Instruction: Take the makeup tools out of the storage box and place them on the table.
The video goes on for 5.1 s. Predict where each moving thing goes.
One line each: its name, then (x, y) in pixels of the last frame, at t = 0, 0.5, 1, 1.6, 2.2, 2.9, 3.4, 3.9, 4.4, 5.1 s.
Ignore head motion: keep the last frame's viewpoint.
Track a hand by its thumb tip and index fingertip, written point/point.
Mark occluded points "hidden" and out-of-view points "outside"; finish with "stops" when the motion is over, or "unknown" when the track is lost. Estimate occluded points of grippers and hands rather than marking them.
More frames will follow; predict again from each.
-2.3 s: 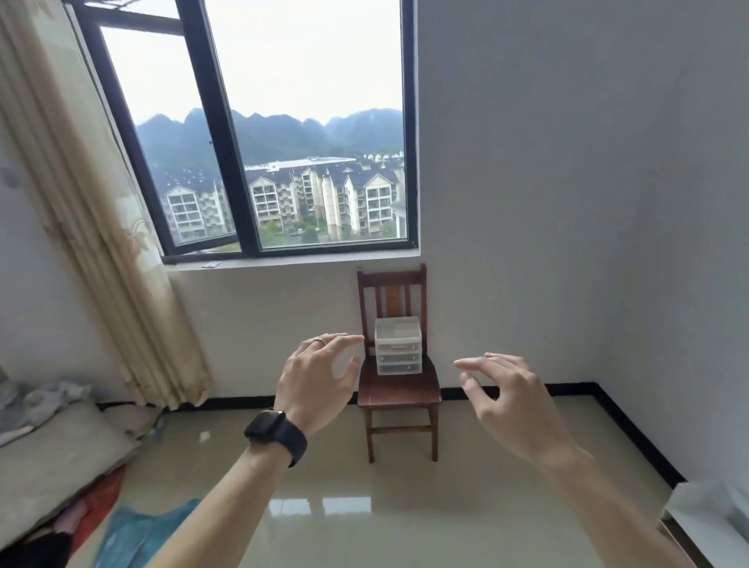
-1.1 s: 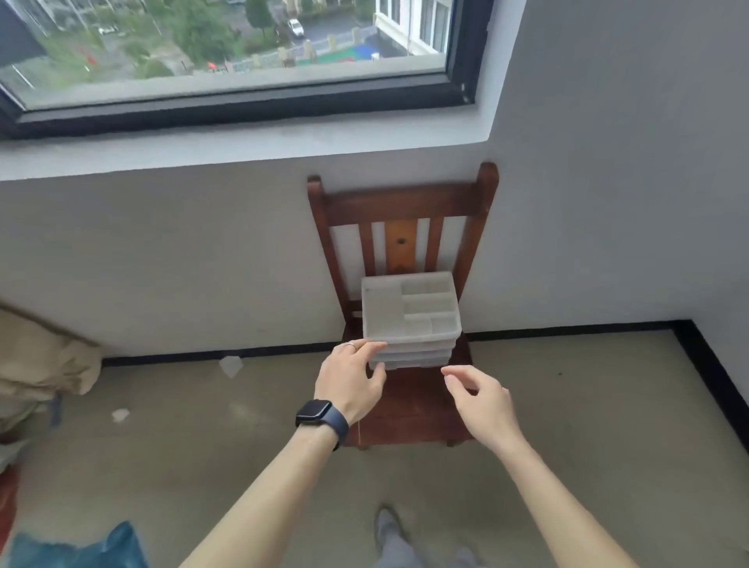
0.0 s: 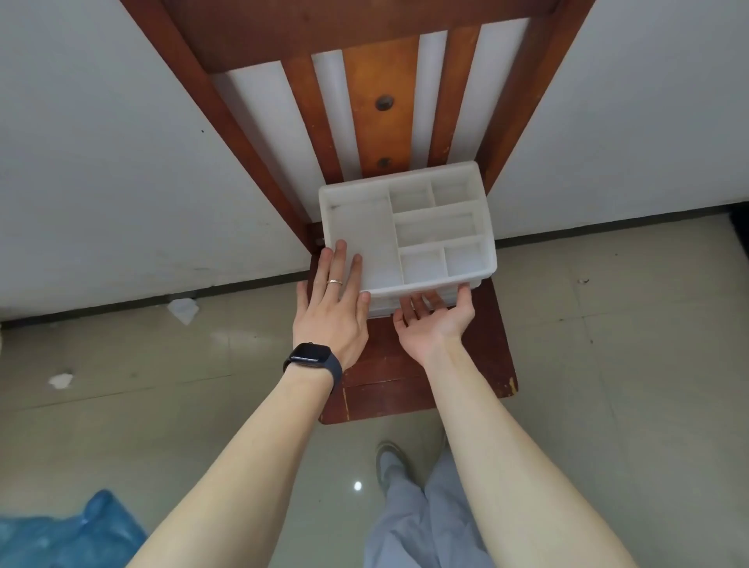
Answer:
clear plastic drawer: (415, 299) (426, 316) (425, 334) (420, 333) (420, 333) (420, 333) (420, 333) hidden hidden hidden
pink rounded compact: hidden hidden (382, 318) (382, 318) (391, 320) (386, 310) (243, 452) hidden hidden hidden
beige cosmetic tube: hidden (445, 324) (445, 324) (445, 324) (432, 341) (458, 334) hidden hidden hidden hidden
left hand: (361, 291)/(352, 252) (363, 289)/(354, 251) (364, 290)/(355, 251) (377, 361)/(379, 322) (394, 336)/(369, 316) (403, 316)/(370, 309) (265, 436)/(233, 432) unknown
right hand: (455, 280)/(418, 284) (421, 327)/(445, 329) (426, 367)/(441, 354) (457, 367)/(465, 352) (444, 350)/(425, 318) (449, 334)/(460, 319) (495, 395)/(486, 319) unknown

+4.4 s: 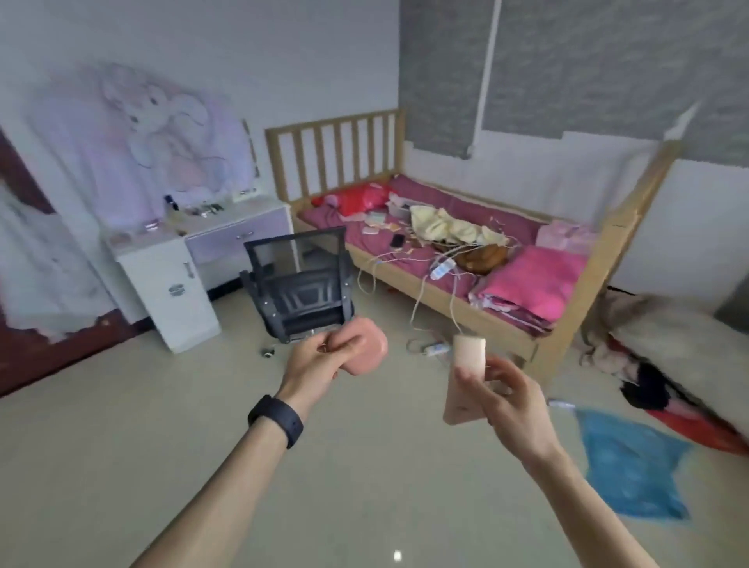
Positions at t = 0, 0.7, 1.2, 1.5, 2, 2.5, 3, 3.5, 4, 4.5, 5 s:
pink rounded compact: (359, 345) (153, 237) (126, 217) (109, 213) (121, 208) (130, 204) (139, 214) (138, 218) (142, 221) (147, 233) (142, 234)
beige cosmetic tube: (466, 379) (215, 221) (180, 199) (161, 199) (161, 197) (171, 200) (174, 205) (178, 214) (179, 219) stops
left hand: (362, 340)/(355, 342) (151, 232)/(151, 235) (123, 213)/(123, 217) (107, 211)/(107, 216) (118, 207)/(119, 212) (129, 203)/(128, 206) (138, 213)/(138, 218) (136, 218)/(136, 221) (140, 219)/(139, 224) (146, 233)/(141, 235) (148, 235)/(140, 235)
right hand: (462, 370)/(466, 366) (222, 225)/(225, 223) (186, 203)/(194, 203) (173, 205)/(167, 204) (170, 211)/(165, 207) (170, 205)/(175, 209) (175, 208)/(178, 208) (177, 217)/(176, 216) (178, 219)/(176, 218) (184, 227)/(187, 228) (184, 227)/(188, 229)

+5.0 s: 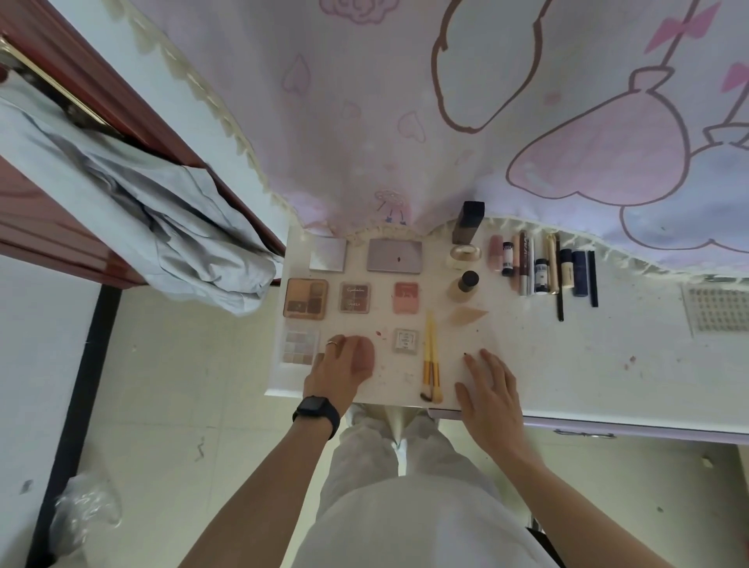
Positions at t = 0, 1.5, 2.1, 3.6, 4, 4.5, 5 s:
left hand: (366, 371)/(355, 340) outside unknown
right hand: (463, 384)/(470, 363) outside unknown

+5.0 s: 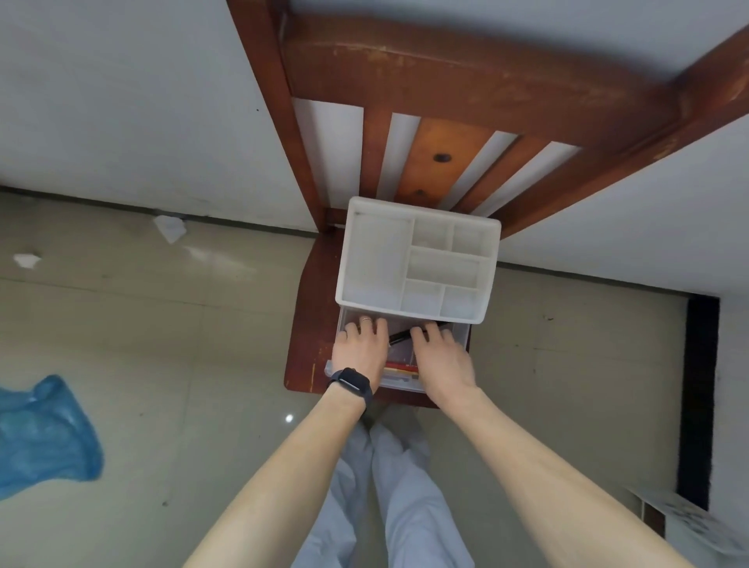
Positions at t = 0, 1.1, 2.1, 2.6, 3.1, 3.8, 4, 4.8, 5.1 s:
nine-pan eyeshadow palette: hidden (354, 339) outside hidden hidden hidden hidden outside outside
pair of black makeup pencils: (412, 334) (404, 344) outside hidden hidden hidden hidden hidden hidden
left hand: (367, 370)/(369, 351) (372, 360)/(340, 305) outside unknown
right hand: (433, 359)/(420, 332) (420, 367)/(411, 342) outside unknown

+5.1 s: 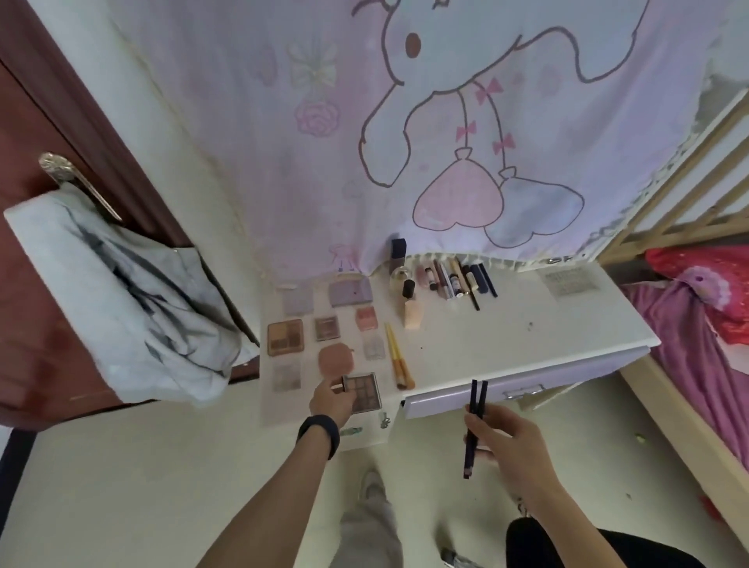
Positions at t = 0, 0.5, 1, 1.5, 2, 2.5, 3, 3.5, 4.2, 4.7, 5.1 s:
nine-pan eyeshadow palette: (362, 394) (372, 385) (375, 390) (376, 384) (376, 378) (376, 378) (376, 378) (376, 378) (376, 378) (376, 378) hidden
pair of black makeup pencils: (473, 429) (445, 360) (451, 336) (467, 353) (506, 296) (501, 273) (495, 271) (495, 270) (499, 266) hidden hidden
left hand: (354, 393)/(346, 381) (365, 382)/(359, 375) (375, 435)/(379, 392) (375, 431)/(377, 382) (457, 343)/(460, 329) (462, 344)/(461, 316) (460, 346)/(461, 316) (454, 349)/(461, 318) (455, 341)/(449, 317) outside unknown
right hand: (469, 420)/(467, 416) (445, 363)/(444, 358) (445, 341)/(443, 338) (459, 359)/(461, 358) (501, 296)/(503, 294) (502, 297)/(503, 284) (500, 293)/(495, 282) (516, 307)/(498, 288) (490, 329)/(474, 320) outside unknown

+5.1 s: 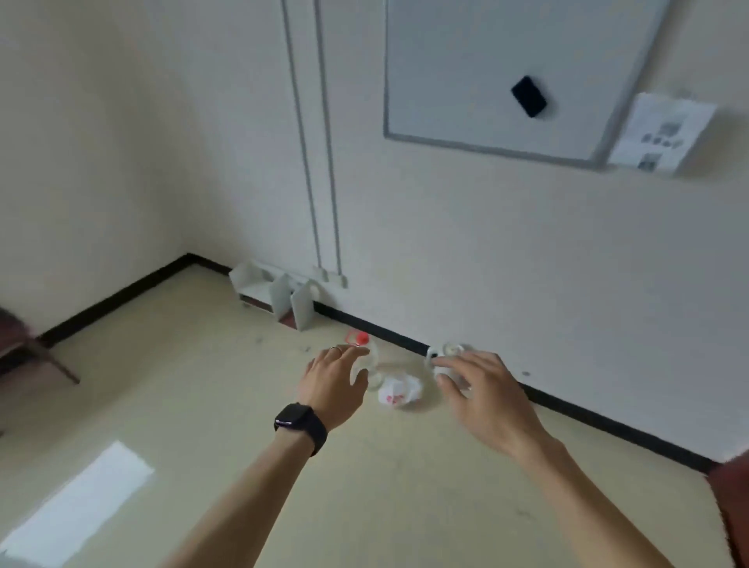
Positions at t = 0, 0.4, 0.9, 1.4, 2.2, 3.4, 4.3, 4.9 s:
left hand: (365, 369)/(369, 348) (171, 301)/(170, 288) (13, 285)/(9, 274) outside outside outside outside outside
right hand: (442, 377)/(434, 364) (248, 280)/(239, 274) (112, 247)/(99, 243) outside outside outside outside outside

